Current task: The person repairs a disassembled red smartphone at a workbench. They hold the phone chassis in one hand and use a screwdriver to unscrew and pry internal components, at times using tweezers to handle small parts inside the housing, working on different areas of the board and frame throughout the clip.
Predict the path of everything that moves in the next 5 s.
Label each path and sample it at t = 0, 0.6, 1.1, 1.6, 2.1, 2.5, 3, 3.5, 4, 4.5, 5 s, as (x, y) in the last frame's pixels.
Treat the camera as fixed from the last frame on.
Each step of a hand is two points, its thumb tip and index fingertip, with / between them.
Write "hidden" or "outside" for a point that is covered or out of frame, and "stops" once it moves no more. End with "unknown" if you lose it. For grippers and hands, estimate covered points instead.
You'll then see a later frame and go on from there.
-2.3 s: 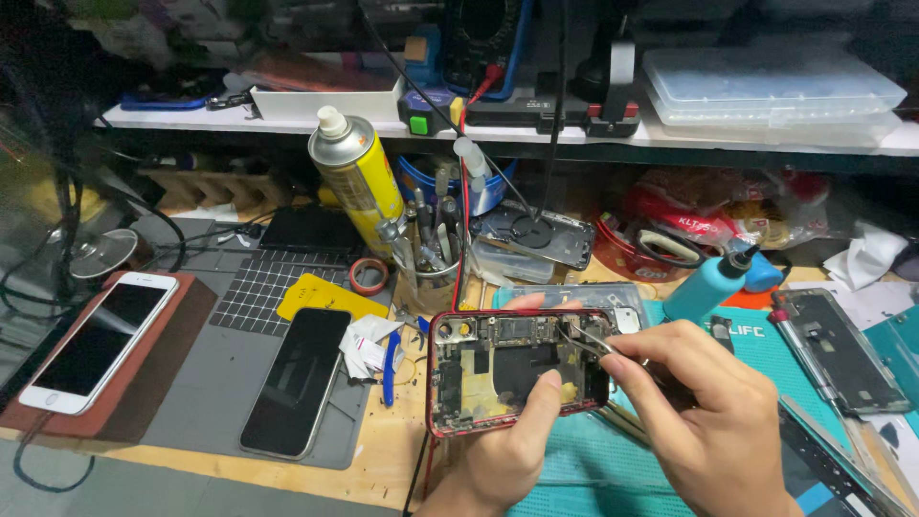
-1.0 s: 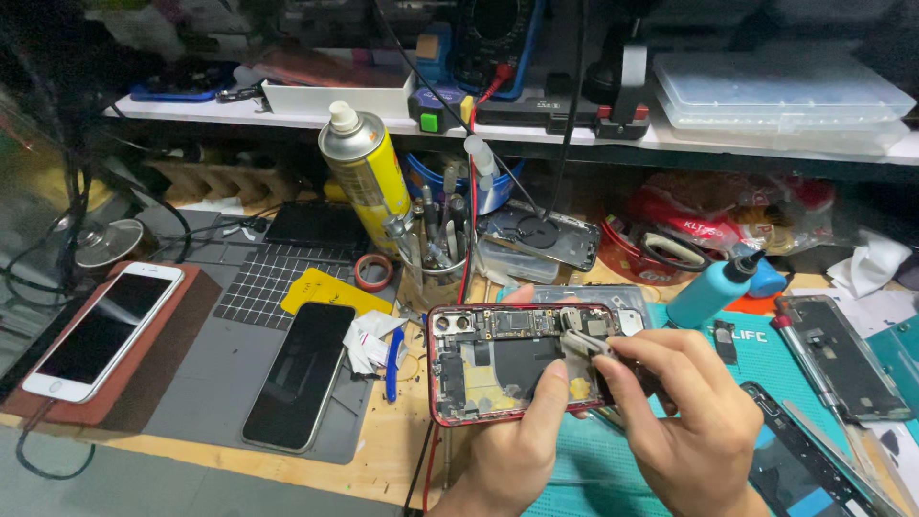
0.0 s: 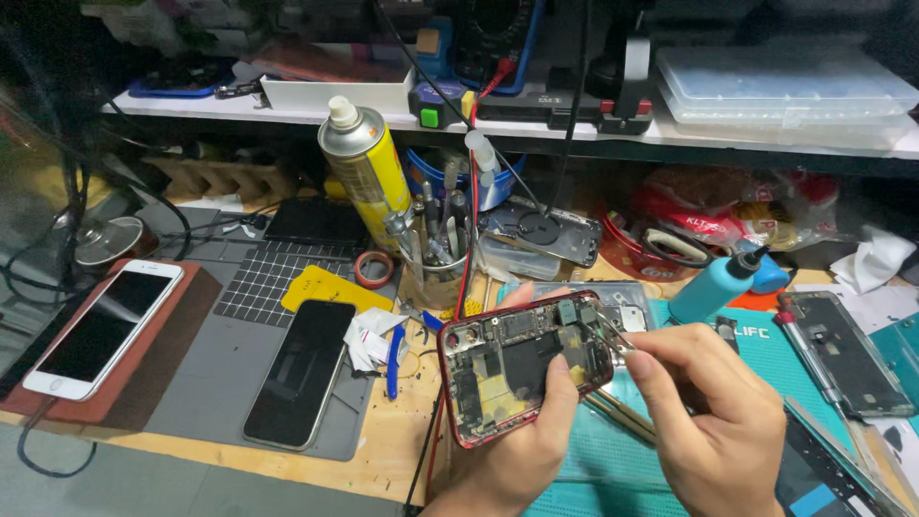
red smartphone chassis: (526, 368) (543, 378) (549, 380) (547, 383) (549, 384) (548, 385) (538, 381) (528, 358) (534, 373) (527, 369) (534, 371)
left hand: (564, 368)/(522, 292) (612, 397)/(529, 315) (613, 384)/(537, 327) (616, 388)/(535, 328) (617, 391)/(538, 330) (612, 399)/(540, 334) (607, 419)/(538, 323) (601, 406)/(560, 306) (609, 402)/(530, 310) stops
right hand: (632, 355)/(632, 340) (615, 368)/(616, 338) (609, 363)/(609, 334) (612, 361)/(613, 334) (610, 361)/(613, 332) (616, 352)/(618, 328) (623, 348)/(624, 321) (629, 364)/(637, 335) (624, 367)/(623, 350) (621, 374)/(623, 340) (621, 359)/(629, 334)

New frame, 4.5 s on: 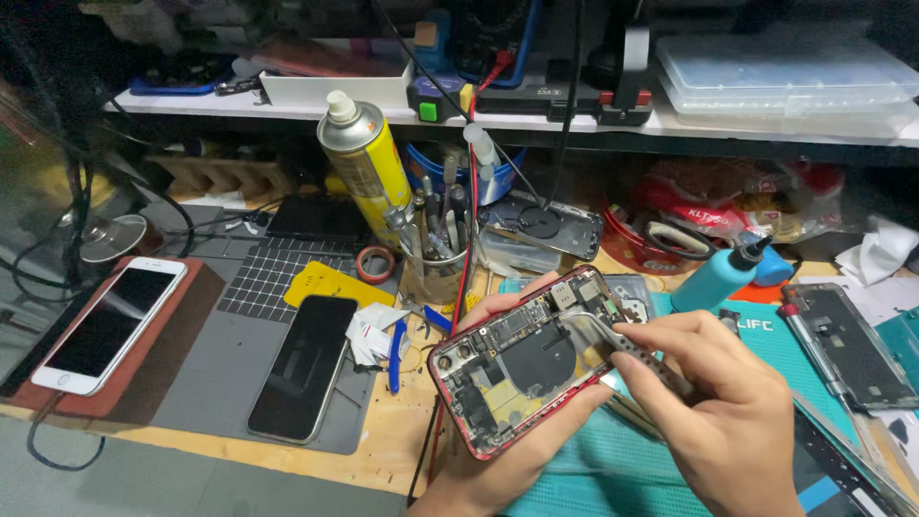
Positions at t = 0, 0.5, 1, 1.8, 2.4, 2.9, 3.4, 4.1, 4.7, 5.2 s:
red smartphone chassis: (527, 362) (535, 363) (532, 366) (527, 362) (527, 338) (558, 368) (550, 337) (551, 338) (556, 350) (551, 334)
curved metal tweezers: (625, 345) (622, 341) (623, 339) (616, 335) (646, 341) (629, 328) (611, 354) (613, 351) (677, 323) (656, 394)
left hand: (603, 394)/(529, 296) (605, 392)/(532, 297) (606, 396)/(533, 296) (603, 393)/(528, 297) (511, 316)/(548, 260) (563, 355)/(579, 291) (588, 399)/(518, 261) (593, 404)/(518, 261) (553, 384)/(522, 277) (541, 347)/(530, 288)
right hand: (622, 366)/(624, 332) (622, 351)/(630, 326) (623, 356)/(627, 330) (623, 354)/(619, 333) (640, 363)/(650, 323) (634, 356)/(627, 315) (628, 379)/(628, 346) (628, 370)/(631, 339) (666, 335)/(658, 311) (654, 399)/(656, 382)

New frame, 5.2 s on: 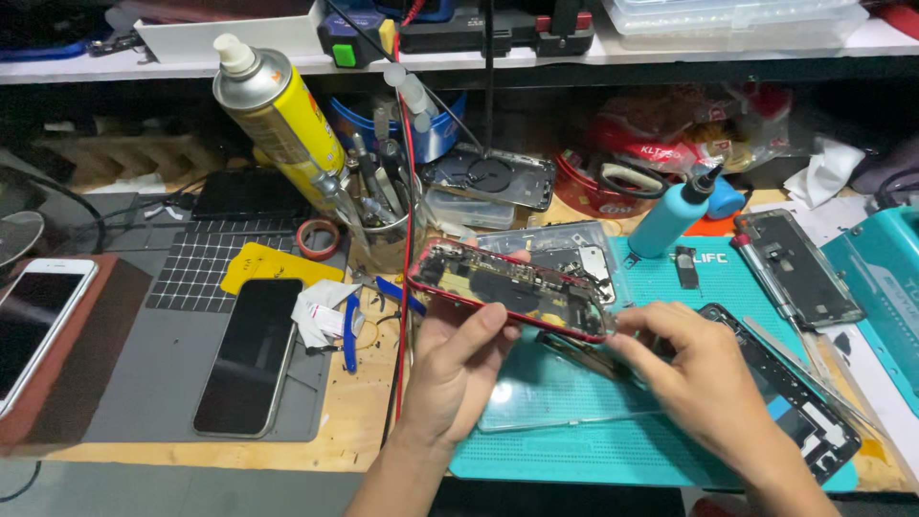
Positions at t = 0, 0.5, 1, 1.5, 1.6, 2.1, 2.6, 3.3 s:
red smartphone chassis: (510, 292) (443, 289) (488, 268) (496, 245) (505, 245) (532, 247) (535, 248) (539, 252)
curved metal tweezers: (617, 339) (538, 359) (565, 394) stops
brass-handled screwdriver: (577, 356) (577, 356) (569, 348) (669, 313) (655, 302) (660, 309) (670, 299) (699, 312)
left hand: (499, 306)/(485, 246) (404, 299)/(445, 241) (427, 257)/(505, 223) (449, 231)/(533, 223) (433, 228)/(542, 217) (460, 229)/(569, 213) (461, 227)/(576, 212) (482, 228)/(581, 214)
right hand: (618, 343)/(619, 326) (548, 373)/(561, 359) (573, 367)/(586, 357) (671, 318)/(675, 306) (680, 328)/(682, 303) (647, 326)/(644, 302) (654, 319)/(660, 297) (684, 323)/(682, 299)

